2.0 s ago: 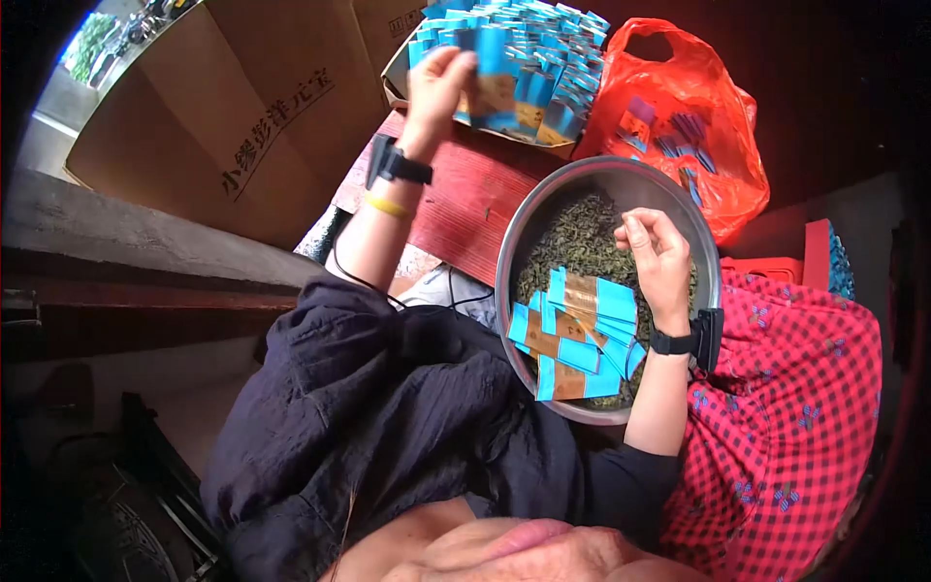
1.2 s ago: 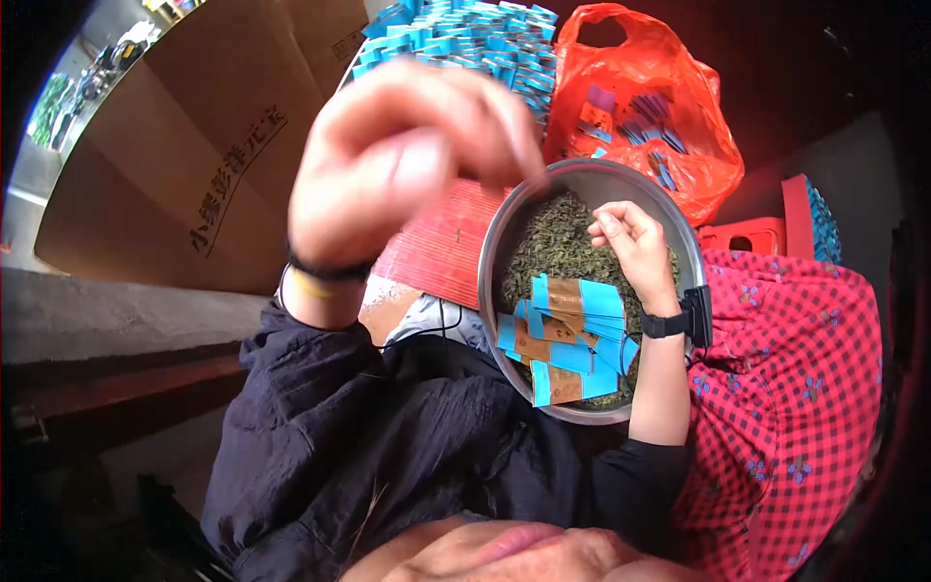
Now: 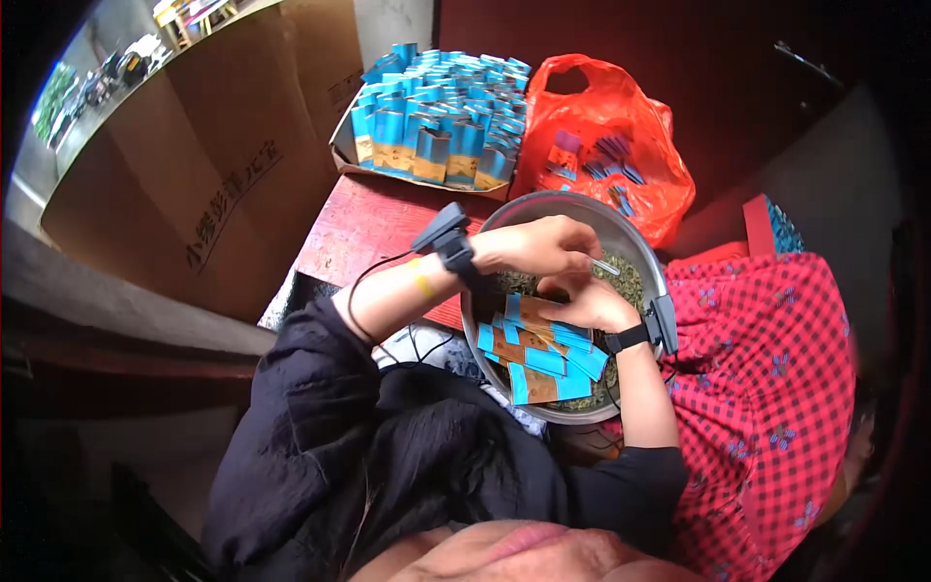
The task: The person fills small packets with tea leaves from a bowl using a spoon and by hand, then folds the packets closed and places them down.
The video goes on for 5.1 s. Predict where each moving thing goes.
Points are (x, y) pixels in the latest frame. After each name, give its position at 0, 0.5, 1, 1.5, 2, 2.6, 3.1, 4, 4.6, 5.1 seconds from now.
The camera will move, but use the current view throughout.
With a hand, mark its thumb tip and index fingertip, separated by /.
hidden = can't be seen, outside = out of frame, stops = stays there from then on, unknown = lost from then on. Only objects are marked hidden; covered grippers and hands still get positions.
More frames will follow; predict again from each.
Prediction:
blue and gold tea packet: (545, 316) (530, 330) (537, 321) (586, 257) (591, 256) (584, 243) (581, 246) (575, 261) (578, 226) (577, 223)
small metal spoon: (604, 266) (604, 266) (604, 266) hidden hidden hidden hidden hidden hidden (585, 251)
left hand: (588, 264)/(592, 258) (572, 252)/(575, 250) (568, 253)/(570, 249) (588, 223)/(588, 224) (592, 288)/(604, 230) (587, 274)/(580, 229) (585, 270)/(576, 230) (574, 272)/(577, 245) (586, 242)/(572, 209) (584, 240)/(571, 207)
right hand: (544, 311)/(548, 292) (541, 325)/(539, 311) (535, 323)/(529, 299) (590, 242)/(584, 245) (602, 239)/(600, 236) (614, 230)/(595, 225) (610, 238)/(597, 228) (586, 259)/(582, 250) (602, 271)/(605, 263) (580, 263)/(577, 258)

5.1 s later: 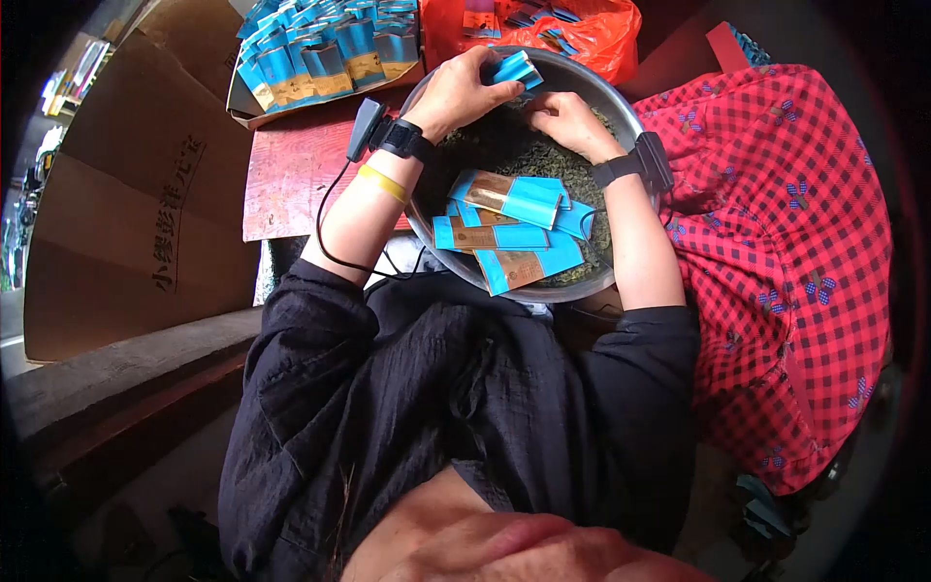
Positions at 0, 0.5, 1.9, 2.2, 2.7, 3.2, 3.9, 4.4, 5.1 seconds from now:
small metal spoon: (528, 102) (572, 91) hidden (536, 123) (557, 79) (556, 75) (559, 86) (534, 112) hidden
right hand: (529, 117)/(524, 113) (601, 57)/(593, 68) (532, 104)/(540, 101) (547, 85)/(543, 94) (586, 57)/(573, 62) (585, 57)/(575, 62) (583, 68)/(587, 71) (546, 84)/(539, 92) (548, 72)/(550, 65)

